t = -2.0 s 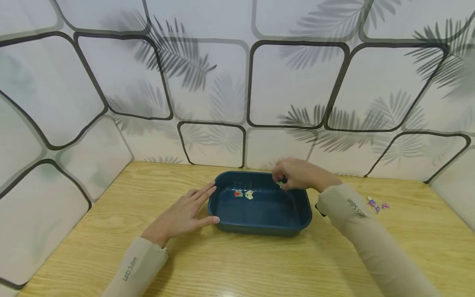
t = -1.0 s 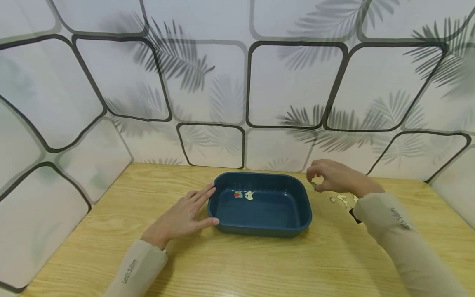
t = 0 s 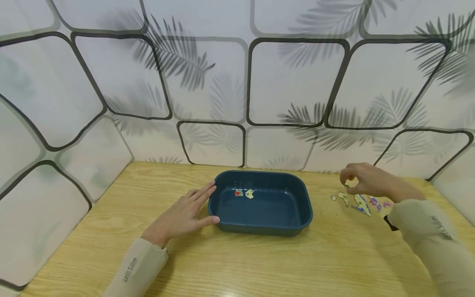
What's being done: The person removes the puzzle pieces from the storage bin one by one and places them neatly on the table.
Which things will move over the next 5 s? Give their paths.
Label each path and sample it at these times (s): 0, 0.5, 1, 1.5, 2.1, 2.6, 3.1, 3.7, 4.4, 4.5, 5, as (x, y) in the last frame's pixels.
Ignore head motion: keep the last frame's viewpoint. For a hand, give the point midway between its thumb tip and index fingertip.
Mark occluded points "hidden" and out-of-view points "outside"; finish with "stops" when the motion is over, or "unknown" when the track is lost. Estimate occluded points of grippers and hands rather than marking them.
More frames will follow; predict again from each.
small green puzzle piece: (347, 186) (368, 190) (389, 198) (395, 203) stops
right hand: (343, 189) (366, 192) (385, 201) (396, 205) (392, 196) (368, 180) (345, 171) (314, 167) (282, 166) (278, 166) (264, 174)

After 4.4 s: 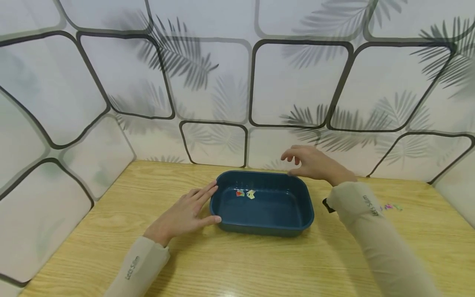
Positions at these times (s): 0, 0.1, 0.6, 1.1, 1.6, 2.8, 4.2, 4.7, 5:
pale yellow puzzle piece: (251, 194) (251, 194) (251, 194) (251, 194) (251, 194) (245, 202) (257, 194) (265, 186) (274, 183)
right hand: (283, 167) (280, 167) (266, 175) (254, 184) (252, 195) (249, 204) (258, 195) (266, 187) (275, 185)

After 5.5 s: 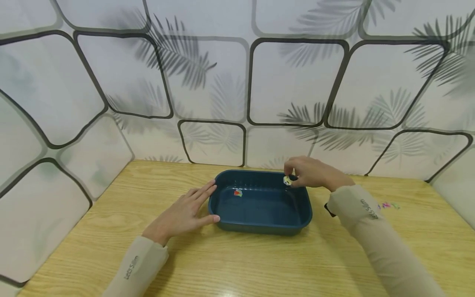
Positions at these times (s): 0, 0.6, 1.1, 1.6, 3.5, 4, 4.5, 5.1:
pale yellow puzzle piece: (287, 181) (310, 178) (330, 183) (345, 187) hidden hidden (405, 205) (405, 205)
right hand: (287, 182) (310, 179) (329, 183) (346, 188) unknown

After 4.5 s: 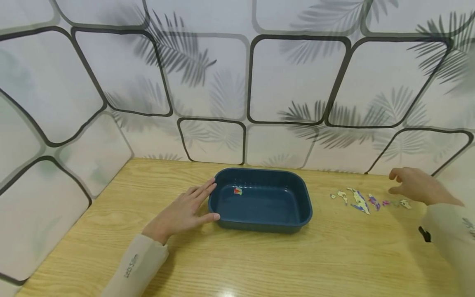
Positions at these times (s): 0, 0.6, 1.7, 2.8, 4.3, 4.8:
right hand: (389, 185) (346, 172) (281, 168) (249, 185) (242, 198) (243, 200)

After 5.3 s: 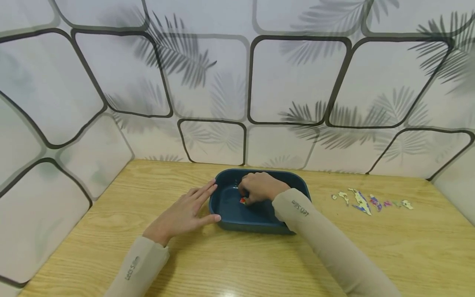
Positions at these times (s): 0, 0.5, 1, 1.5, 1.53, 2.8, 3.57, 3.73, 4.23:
red and orange puzzle piece: (243, 200) (244, 199) (245, 198) (252, 189) (253, 189) (297, 174) (341, 175) (348, 173) (366, 176)
right hand: (244, 201) (245, 202) (246, 200) (253, 192) (254, 191) (297, 177) (340, 177) (347, 176) (366, 180)

